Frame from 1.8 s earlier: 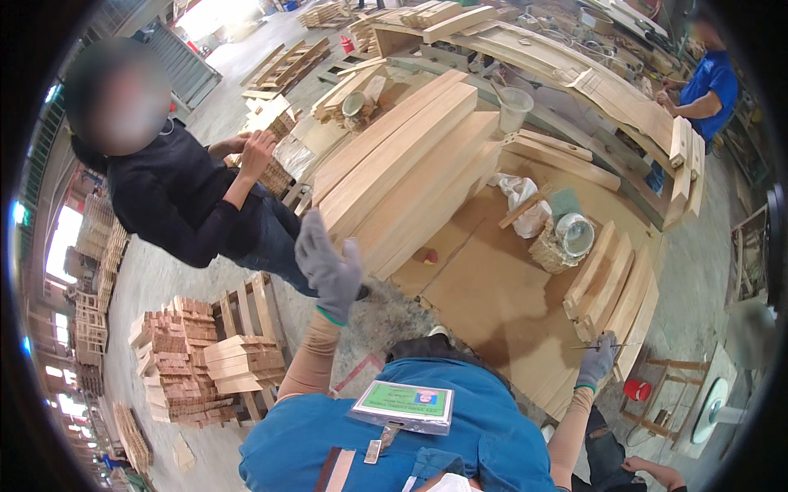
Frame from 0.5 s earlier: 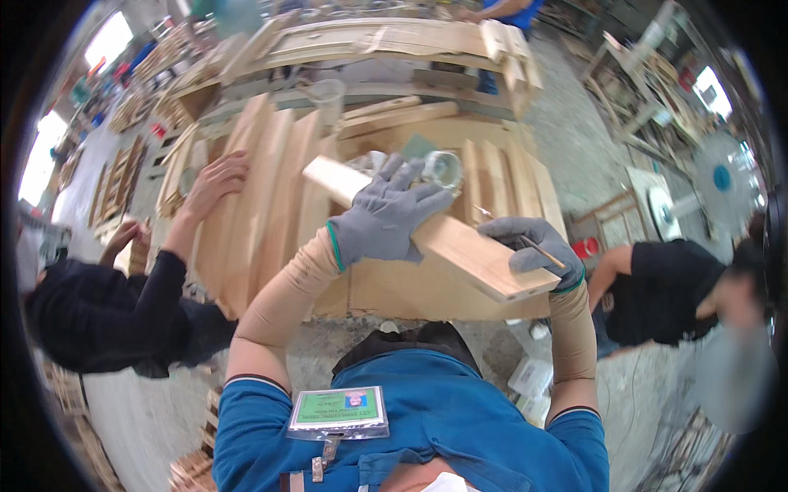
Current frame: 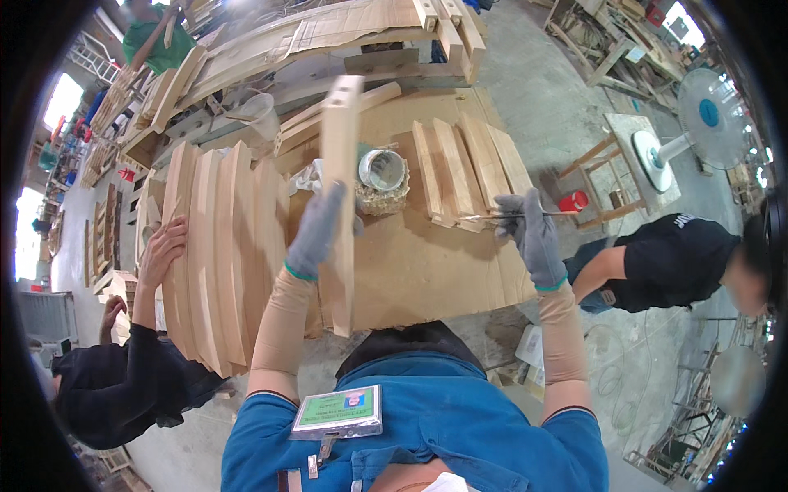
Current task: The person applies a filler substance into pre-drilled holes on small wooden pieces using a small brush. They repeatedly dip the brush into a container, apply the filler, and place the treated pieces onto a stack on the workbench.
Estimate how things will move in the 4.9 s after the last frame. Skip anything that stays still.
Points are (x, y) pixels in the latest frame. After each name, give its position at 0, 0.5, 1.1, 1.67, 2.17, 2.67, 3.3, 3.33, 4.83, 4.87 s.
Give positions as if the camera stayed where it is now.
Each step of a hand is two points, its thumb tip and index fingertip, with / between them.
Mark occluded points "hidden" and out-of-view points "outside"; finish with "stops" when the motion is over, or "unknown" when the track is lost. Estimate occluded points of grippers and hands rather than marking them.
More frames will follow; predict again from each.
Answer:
thin filler brush: (517, 215) (419, 169) (433, 172) (409, 191) (423, 184) (418, 200) (486, 165) (489, 167) (494, 178) (493, 178)
wooden piece with drilled holes: (339, 203) (343, 176) (352, 171) (350, 177) (349, 171) (343, 171) (355, 227) (356, 229) (367, 240) (367, 240)
left hand: (346, 188)/(358, 193) (345, 163)/(348, 166) (362, 191)/(354, 180) (361, 198)/(349, 185) (363, 191)/(350, 181) (354, 186)/(348, 178) (354, 259)/(342, 223) (356, 262)/(344, 225) (371, 291)/(358, 236) (371, 290)/(358, 236)
right hand: (523, 195)/(499, 198) (406, 167)/(410, 165) (416, 173)/(418, 174) (413, 197)/(414, 193) (415, 186)/(417, 182) (432, 197)/(428, 197) (492, 162)/(494, 161) (494, 163)/(496, 164) (474, 180)/(490, 178) (472, 181)/(489, 180)

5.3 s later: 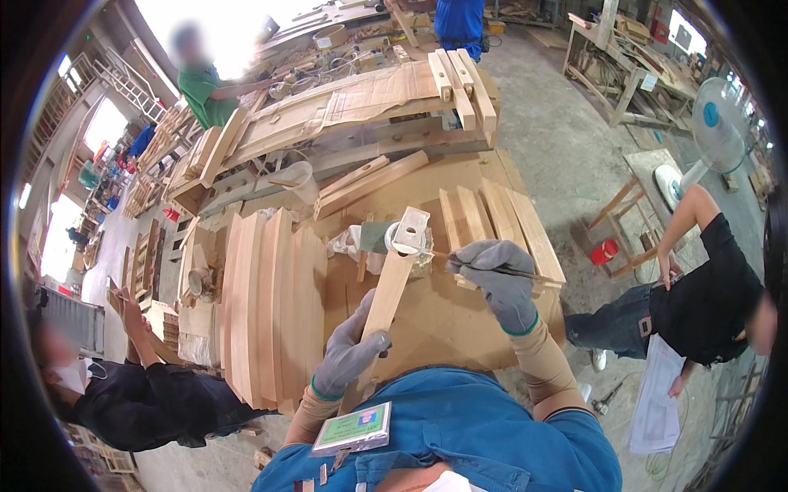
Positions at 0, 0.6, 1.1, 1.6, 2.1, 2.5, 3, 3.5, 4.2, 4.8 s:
thin filler brush: (480, 266) (434, 216) (428, 166) (425, 156) (437, 170) (435, 183) (405, 212) (421, 223) (406, 259) (379, 230)
wooden piece with drilled holes: (385, 303) (382, 298) (387, 295) (389, 289) (379, 277) (334, 295) (336, 293) (345, 300) stops
left hand: (386, 336)/(378, 295) (385, 333)/(371, 295) (390, 333)/(373, 292) (391, 332)/(377, 293) (370, 323)/(359, 288) (331, 339)/(328, 306) (336, 345)/(332, 307) (345, 344)/(342, 308) (350, 343)/(333, 299) (351, 339)/(336, 298)
right hand: (467, 272)/(480, 265) (445, 191)/(457, 198) (405, 190)/(427, 193) (405, 179)/(431, 177) (426, 170)/(440, 167) (403, 174)/(413, 183) (381, 215)/(395, 211) (393, 224)/(414, 217) (385, 260)/(395, 261) (391, 246)/(401, 250)

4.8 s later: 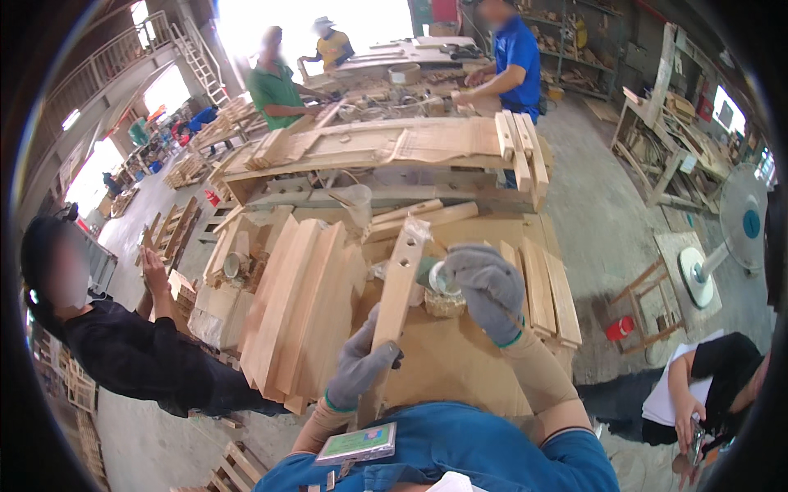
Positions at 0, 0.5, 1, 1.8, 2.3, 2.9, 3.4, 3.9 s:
thin filler brush: (453, 256) (459, 307) (467, 349) hidden hidden hidden hidden hidden
wooden piece with drilled holes: (393, 310) (323, 286) (421, 233) (492, 158) (493, 150) stops
wooden piece with drilled holes: (510, 261) (510, 261) (510, 261) (510, 261) (510, 261) (503, 280) (487, 308) (507, 317)
left hand: (395, 347)/(387, 310) (322, 302)/(333, 285) (419, 243)/(416, 215) (372, 333)/(362, 318) (390, 338)/(387, 326) (400, 381)/(410, 365) (374, 389)/(383, 372) (280, 187)/(220, 153)
right hand: (459, 272)/(468, 276) (462, 322)/(459, 294) (431, 366)/(449, 328) (487, 175)/(483, 185) (513, 250)/(513, 245) (504, 315)/(525, 299) (492, 337)/(526, 320) (495, 348)/(527, 331)

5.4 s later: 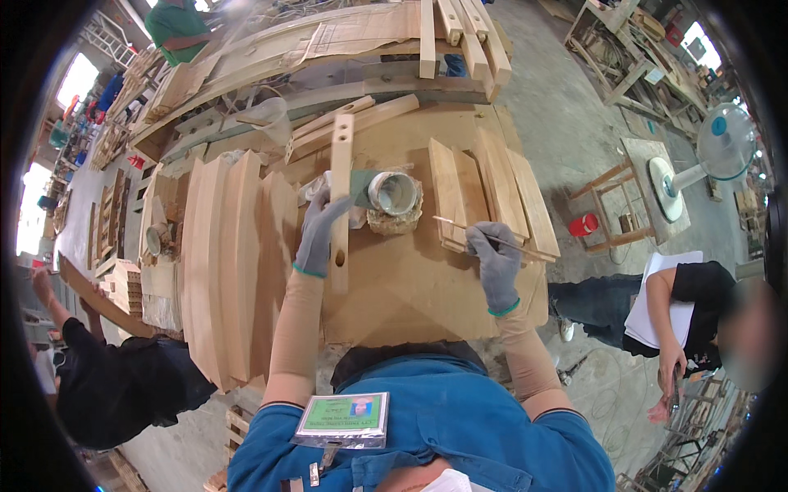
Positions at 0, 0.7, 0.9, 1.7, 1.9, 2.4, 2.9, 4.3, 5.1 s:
thin filler brush: (492, 239) (463, 228) (457, 225) (480, 175) (477, 171) (466, 154) (564, 264) (409, 328) (548, 236)
wooden piece with drilled holes: (340, 203) (392, 223) (445, 187) (456, 217) stops
grey-green pipe elbow filler container: (383, 191) (383, 191) (383, 191) (383, 191) (383, 191) (383, 191) (374, 176) (252, 163) (274, 143)
flat wooden stir stick: (342, 198) (342, 198) (342, 198) (341, 198) (331, 177) (442, 172) (526, 235) (385, 323) (475, 282)
left hand: (341, 200)/(341, 189) (403, 270)/(379, 233) (450, 261)/(434, 215) (332, 213)/(334, 213) (317, 206)/(326, 205) (348, 212)/(339, 205) (364, 185)/(368, 176) (221, 175)/(235, 143) (223, 154)/(237, 93)
right hand: (472, 233)/(475, 231) (439, 234)/(445, 206) (433, 222)/(448, 198) (459, 175)/(471, 153) (393, 177)/(380, 153) (428, 174)/(425, 167) (542, 255)/(540, 243) (421, 362)/(385, 368) (490, 343)/(483, 346)

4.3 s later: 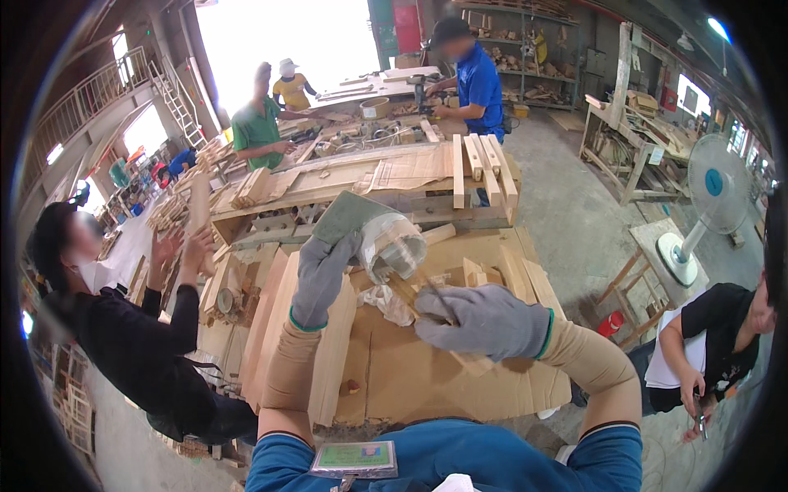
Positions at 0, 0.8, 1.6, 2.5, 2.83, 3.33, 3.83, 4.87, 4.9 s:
thin filler brush: (443, 303) (508, 259) (533, 243) (457, 304) (512, 300) (500, 314) (469, 350) (461, 329) (469, 335)
grey-green pipe elbow filler container: (369, 234) (394, 218) (380, 202) (373, 195) (363, 258) (377, 331) (382, 326) stops
flat wooden stir stick: (431, 317) (485, 306) (498, 264) (437, 258) (484, 244) (467, 273) (373, 293) (409, 330) (410, 330)
left hand: (348, 237)/(358, 224) (370, 219)/(376, 197) (355, 216)/(353, 194) (352, 216)/(342, 202) (355, 264)/(353, 256) (364, 332)/(362, 331) (382, 301)/(395, 301) (402, 341)/(415, 338) (401, 341)/(415, 339)
right hand: (450, 331)/(431, 323) (493, 334)/(484, 322) (492, 281)/(496, 265) (459, 272)/(451, 268) (520, 266)/(513, 261) (512, 284)/(497, 280) (458, 331)/(452, 320) (459, 334)/(468, 328) (459, 334)/(467, 328)

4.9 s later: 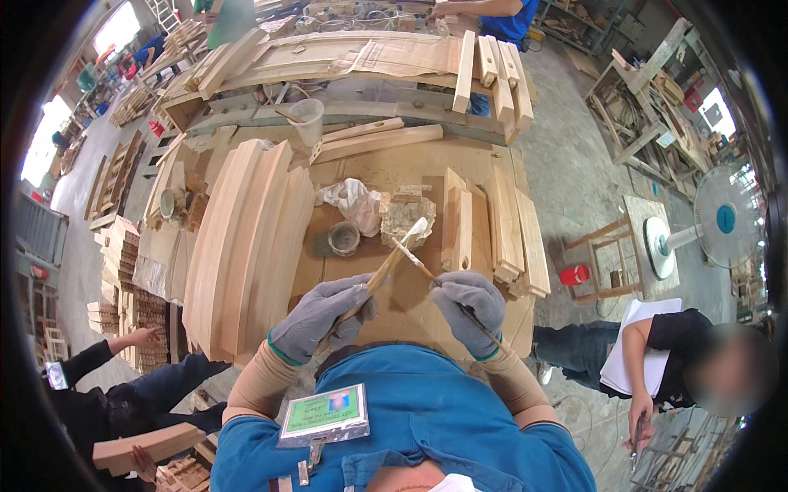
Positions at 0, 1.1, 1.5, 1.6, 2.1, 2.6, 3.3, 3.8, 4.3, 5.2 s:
thin filler brush: (451, 295) (465, 231) (496, 234) (495, 230) (533, 235) (563, 281) (547, 291) (537, 288) (515, 295) (538, 317)
wooden piece with drilled holes: (462, 231) (462, 231) (462, 231) (462, 231) (462, 231) (455, 244) (432, 288) (422, 296) (420, 289) (426, 310)
flat wooden stir stick: (376, 278) (327, 250) (323, 202) (332, 199) (338, 202) stops
left hand: (362, 290)/(380, 282) (314, 253)/(337, 250) (319, 206)/(323, 206) (327, 200)/(328, 200) (406, 201)/(404, 194) (467, 249)/(461, 231) (404, 324)/(415, 276) (398, 333)/(405, 282) (396, 327)/(403, 281) (399, 345)/(407, 290)
right hand: (438, 289)/(452, 288) (462, 240)/(469, 236) (497, 228)/(497, 224) (498, 228)/(499, 222) (532, 233)/(534, 227) (563, 274)/(565, 273) (544, 282)/(547, 284) (520, 282)/(534, 283) (497, 302)/(511, 311) (512, 308)/(531, 314)

